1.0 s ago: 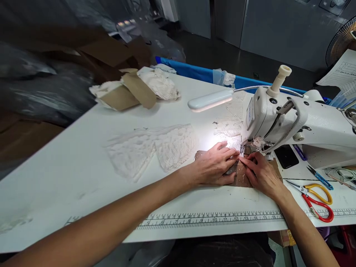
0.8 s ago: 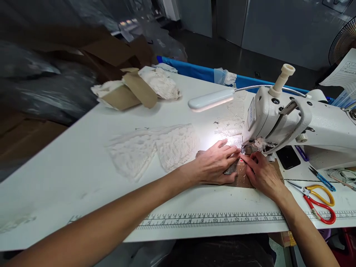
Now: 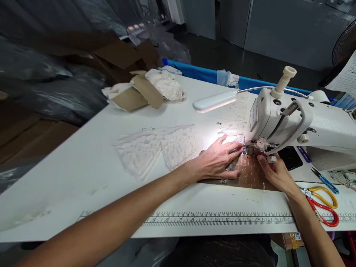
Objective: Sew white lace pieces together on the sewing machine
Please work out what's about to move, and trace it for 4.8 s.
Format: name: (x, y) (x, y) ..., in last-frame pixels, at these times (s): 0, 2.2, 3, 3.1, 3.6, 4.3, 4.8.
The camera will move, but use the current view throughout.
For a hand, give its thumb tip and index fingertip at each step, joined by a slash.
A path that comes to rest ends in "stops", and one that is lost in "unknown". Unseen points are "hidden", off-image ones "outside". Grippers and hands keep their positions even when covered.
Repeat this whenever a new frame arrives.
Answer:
white lace piece: (234, 145) (235, 126) stops
white lace piece: (138, 154) (128, 162) (136, 161) (140, 160) (160, 155) (232, 206) (239, 190)
left hand: (238, 169)/(243, 153) (113, 138)/(129, 139) (124, 138)/(136, 138) (129, 137)/(139, 136) (152, 155)/(163, 155) (205, 186)/(204, 181) (139, 136)/(145, 134)

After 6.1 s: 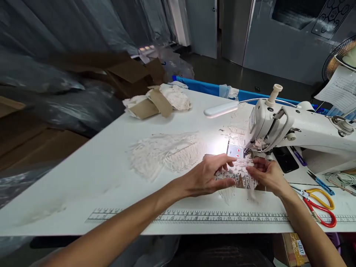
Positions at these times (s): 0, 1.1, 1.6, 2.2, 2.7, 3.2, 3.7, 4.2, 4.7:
white lace piece: (238, 174) (228, 171) (226, 173) (226, 172) (226, 172) (225, 172) (229, 175) (233, 172) (235, 168)
left hand: (235, 180)/(237, 163) (226, 165)/(223, 152) (224, 167)/(223, 152) (223, 165)/(223, 152) (223, 165)/(223, 153) (223, 162)/(222, 152) (235, 170)/(238, 167) (237, 169)/(238, 161) (239, 167)/(241, 160)
right hand: (245, 167)/(247, 166) (246, 170)/(238, 162) (241, 173)/(235, 164) (245, 173)/(235, 167) (246, 176)/(235, 171) (244, 179)/(233, 175) (245, 178)/(234, 175) (246, 177)/(236, 172) (247, 176)/(238, 170)

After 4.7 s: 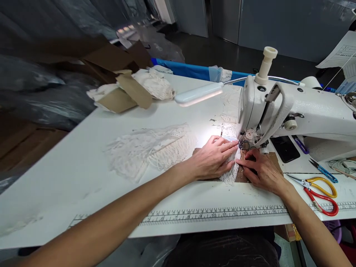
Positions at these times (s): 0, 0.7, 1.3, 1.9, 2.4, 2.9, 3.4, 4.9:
white lace piece: (230, 161) (231, 159) (233, 154) (229, 151) (232, 147) (232, 150) (232, 150) (229, 145)
left hand: (233, 160)/(236, 152) (235, 161)/(235, 159) (236, 158)/(234, 151) (230, 137)/(230, 137) (236, 166)/(235, 164) (238, 163)/(236, 163) (236, 165)/(236, 168) (229, 166)/(236, 157)
right hand: (243, 168)/(234, 162) (245, 166)/(236, 162) (243, 162)/(238, 153) (256, 162)/(248, 153) (257, 163)/(248, 159) (240, 164)/(241, 166) (247, 159)/(239, 153) (244, 162)/(237, 153)

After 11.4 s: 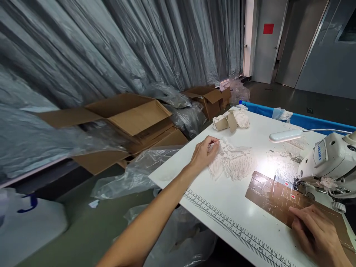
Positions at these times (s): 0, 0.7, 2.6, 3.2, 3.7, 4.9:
white lace piece: (224, 156) (297, 246) (305, 209) (289, 206) (286, 204) (284, 202)
left hand: (217, 142)/(218, 143) (300, 236)/(315, 219) (288, 199)/(286, 196) (283, 198)/(283, 186) (281, 197)/(276, 181) (275, 190)/(275, 178)
right hand: (297, 216)/(287, 212) (287, 226)/(278, 222) (311, 209)/(310, 201) (301, 198)/(294, 191) (295, 206)/(285, 193) (299, 219)/(285, 207)

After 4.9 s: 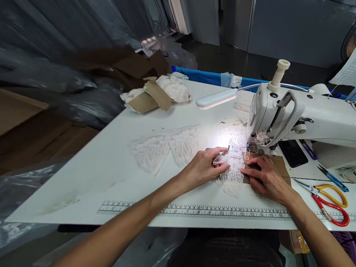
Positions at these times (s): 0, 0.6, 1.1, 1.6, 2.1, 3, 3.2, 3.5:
white lace piece: (231, 171) (234, 172) (237, 163) (239, 162) (239, 163) (241, 159) (241, 156) (237, 154)
left hand: (227, 161)/(228, 149) (240, 170)/(239, 161) (242, 161)/(242, 155) (243, 163)/(245, 155) (243, 163)/(244, 157) (246, 158)/(244, 152) (246, 157)/(244, 147) (234, 142)/(237, 138)
right hand: (252, 176)/(240, 172) (250, 176)/(240, 171) (251, 170)/(242, 163) (251, 169)/(243, 163) (252, 169)/(244, 163) (249, 164)/(246, 153) (253, 163)/(249, 151) (259, 160)/(255, 150)

